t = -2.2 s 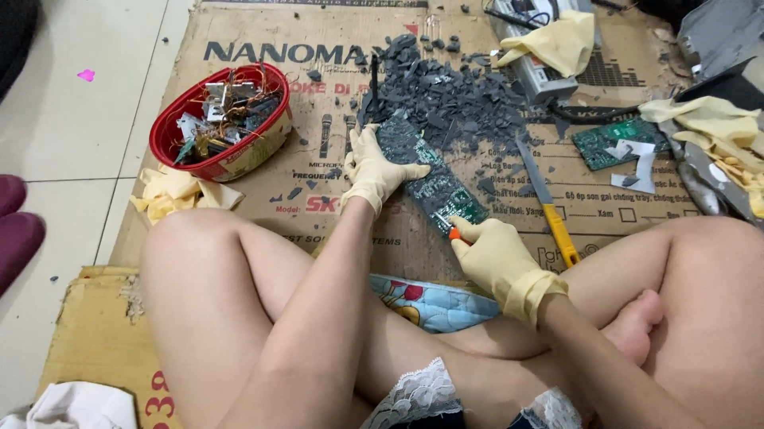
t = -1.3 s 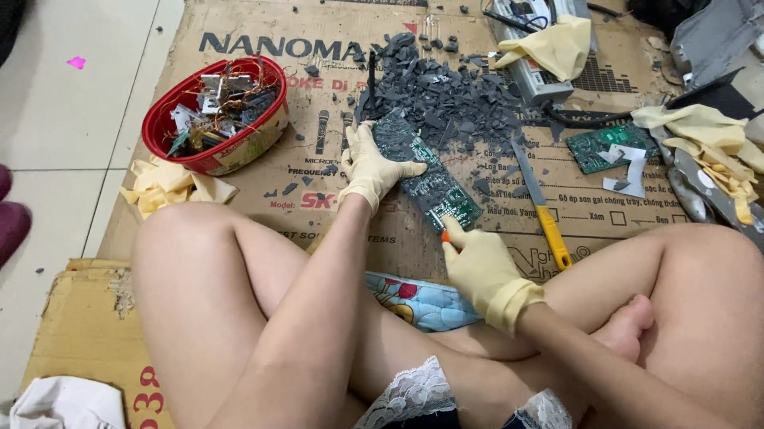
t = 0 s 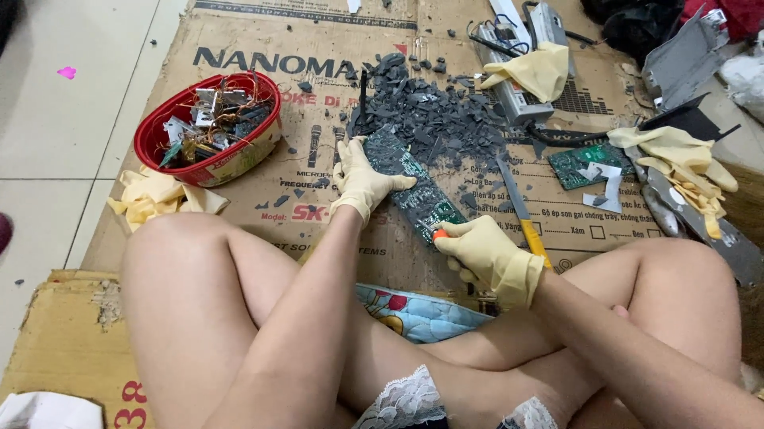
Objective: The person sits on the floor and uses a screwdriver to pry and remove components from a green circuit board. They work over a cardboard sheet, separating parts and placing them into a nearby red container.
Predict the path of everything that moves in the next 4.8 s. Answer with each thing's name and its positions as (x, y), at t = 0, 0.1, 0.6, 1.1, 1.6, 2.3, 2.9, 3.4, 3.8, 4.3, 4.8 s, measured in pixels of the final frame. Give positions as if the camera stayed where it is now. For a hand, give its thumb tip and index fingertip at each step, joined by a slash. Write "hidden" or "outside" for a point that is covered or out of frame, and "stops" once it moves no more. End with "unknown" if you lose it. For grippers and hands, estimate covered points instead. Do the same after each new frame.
long green circuit board with gray coating: (409, 185) (410, 187) (400, 214) (411, 223) (425, 222) (423, 229) (422, 230) (422, 232) (421, 228) stops
orange and blue screwdriver: (441, 234) (441, 236) (500, 243) (479, 260) (485, 257) (472, 270) (468, 271) (461, 269) (465, 268) stops
left hand: (414, 188)/(367, 142) (414, 187)/(366, 140) (361, 206)/(328, 201) (402, 258)/(408, 191) (446, 243)/(408, 211) (414, 198)/(398, 217) (427, 200)/(402, 219) (431, 201)/(404, 220) (431, 199)/(404, 220) (428, 195)/(403, 220) (428, 192)/(403, 217)
right hand: (440, 232)/(436, 234) (438, 234)/(439, 231) (488, 242)/(489, 239) (472, 271)/(473, 275) (478, 265)/(477, 275) (469, 275)/(470, 277) (470, 275)/(473, 281) (462, 268)/(464, 281) (460, 268)/(462, 276) (459, 261)/(461, 262) (465, 266)/(466, 273)

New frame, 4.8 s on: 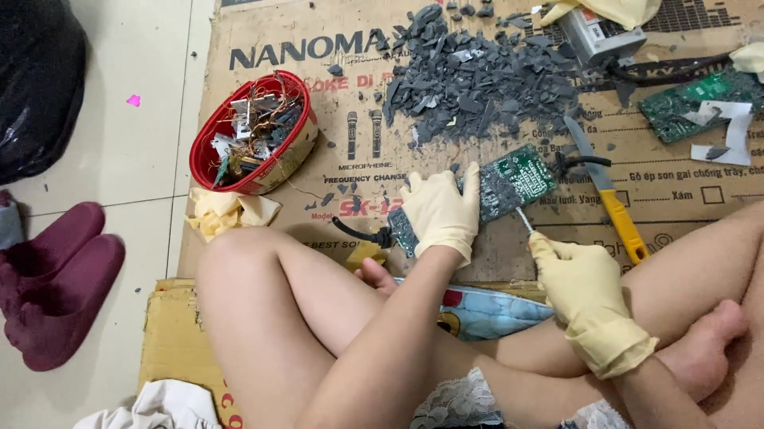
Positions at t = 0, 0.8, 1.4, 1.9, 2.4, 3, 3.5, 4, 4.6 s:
orange and blue screwdriver: (535, 238) (542, 229) (519, 236) (535, 210) (528, 211) (539, 213) (547, 206) (515, 217) (517, 222)
right hand: (532, 243)/(536, 247) (535, 228)/(541, 235) (529, 221)/(511, 251) (525, 209)/(538, 230) (522, 222)/(530, 226) (534, 217)/(538, 218) (542, 213)/(544, 218) (505, 216)/(513, 233) (516, 227)/(510, 257)

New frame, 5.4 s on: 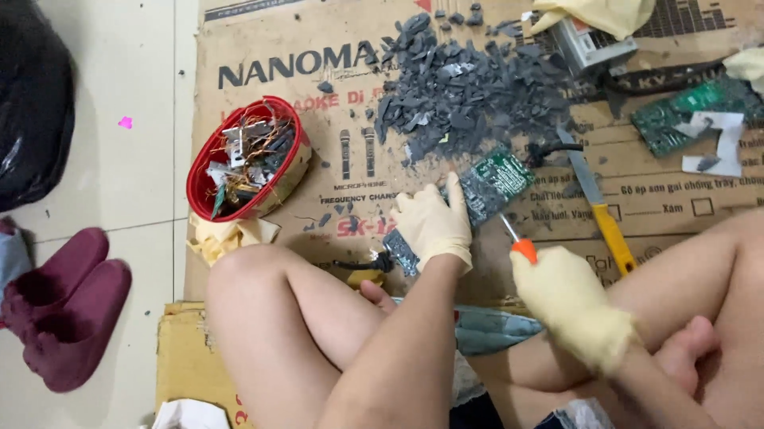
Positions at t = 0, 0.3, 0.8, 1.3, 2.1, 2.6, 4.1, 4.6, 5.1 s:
long green circuit board with gray coating: (461, 207) (460, 209) (461, 207) (457, 200) (453, 208) (454, 199) (496, 206) (489, 188) (501, 197)
orange and blue screwdriver: (524, 250) (531, 249) (515, 234) (527, 231) (526, 236) (516, 211) (519, 230) stops
yellow-handled knife: (597, 205) (597, 205) (597, 205) (597, 205) (597, 205) (597, 205) (625, 212) (628, 194) (651, 201)
left hand: (457, 176)/(438, 201) (457, 174)/(437, 199) (454, 175)/(437, 203) (452, 172)/(435, 200) (447, 170)/(431, 196) (444, 168)/(429, 196) (491, 216)/(478, 210) (481, 206)/(460, 201) (495, 221)/(466, 193)
right hand: (512, 252)/(525, 282) (520, 252)/(530, 279) (504, 244)/(523, 265) (514, 245)/(532, 266) (509, 238)/(529, 259) (504, 227)/(524, 241) (629, 248)/(637, 239) (628, 231)/(639, 216) (674, 183)/(624, 208)

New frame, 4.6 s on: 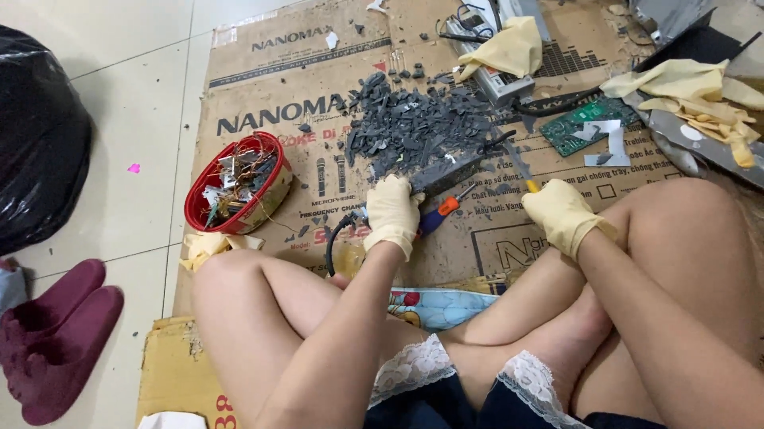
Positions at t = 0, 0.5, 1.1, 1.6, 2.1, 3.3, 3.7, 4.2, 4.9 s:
long green circuit board with gray coating: (427, 186) (431, 183) (437, 204) (435, 202) (433, 196) (433, 198) (436, 191) (437, 191) (411, 197)
yellow-handled knife: (529, 181) (529, 172) (449, 204) (446, 202) (439, 189) (438, 184) (518, 150) (528, 177) (506, 192)
left hand: (424, 201)/(407, 199) (429, 203)/(405, 183) (449, 222)/(428, 192) (446, 214)/(424, 191) (442, 212)/(423, 181) (439, 215)/(423, 185) (440, 206)/(422, 184) (438, 208)/(425, 195) (409, 213)/(397, 193)
right hand: (531, 205)/(543, 200) (540, 157)/(518, 182) (459, 213)/(465, 227) (461, 210)/(468, 182) (450, 205)/(454, 176) (444, 191)/(454, 179) (532, 157)/(524, 179) (533, 180)/(532, 194) (513, 197)/(516, 202)

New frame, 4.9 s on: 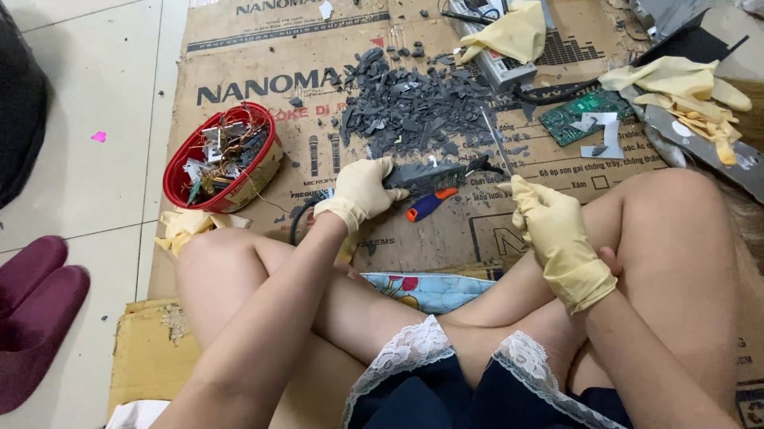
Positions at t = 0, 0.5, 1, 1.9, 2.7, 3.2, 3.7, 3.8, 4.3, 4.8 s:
long green circuit board with gray coating: (406, 180) (396, 184) (381, 192) (375, 189) (380, 184) (381, 185) (383, 181) (385, 182) (389, 184) (405, 179)
yellow-handled knife: (512, 175) (471, 163) (417, 178) (404, 185) (398, 183) (392, 182) (408, 157) (436, 151) (507, 208) (505, 236)
left hand: (403, 196)/(391, 176) (408, 198)/(385, 181) (343, 182)/(333, 186) (349, 180)/(334, 190) (357, 176)/(334, 187) (359, 175)/(336, 186) (356, 179)/(340, 187) (354, 179)/(341, 187) (377, 183)/(367, 180) (397, 168)/(394, 165)
right hand: (515, 182)/(515, 188) (480, 175)/(477, 166) (425, 182)/(414, 168) (402, 182)/(404, 165) (392, 186)/(402, 166) (388, 186)/(392, 160) (418, 166)/(409, 136) (442, 158)/(437, 133) (517, 180)/(496, 184) (513, 199)/(487, 200)

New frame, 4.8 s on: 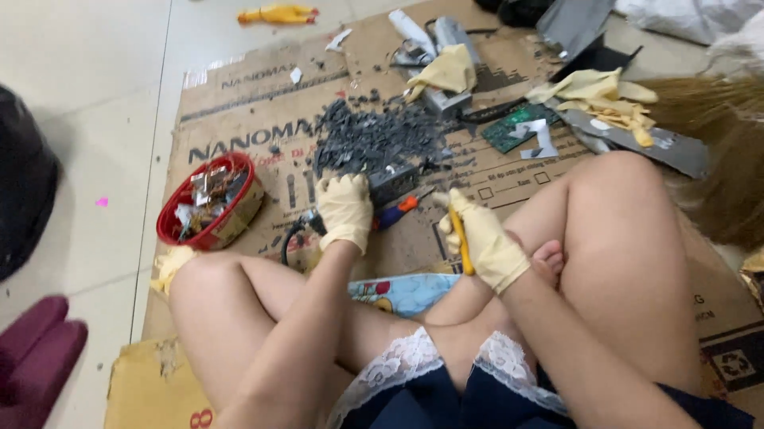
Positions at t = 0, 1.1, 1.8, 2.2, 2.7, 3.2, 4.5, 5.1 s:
long green circuit board with gray coating: (375, 192) (364, 190) (369, 189) (365, 184) (365, 188) (368, 189) (385, 207) (393, 204)
orange and blue screwdriver: (402, 207) (402, 207) (400, 208) (422, 183) (424, 190) (424, 181) (461, 186) (413, 224)
yellow-handled knife: (454, 214) (477, 172) (445, 184) stops
left hand: (367, 182)/(364, 181) (338, 215)/(294, 195) (316, 224)/(306, 217) (315, 199)/(304, 196) (312, 190)/(309, 200) (318, 191)/(298, 190) (334, 236)/(310, 220) (355, 240)/(338, 202)
right hand: (457, 184)/(440, 193) (465, 188)/(486, 189) (403, 195)/(409, 210) (416, 170)/(420, 171) (413, 181)/(420, 175) (410, 182)/(410, 184) (445, 184)/(445, 189) (417, 229)/(413, 210)

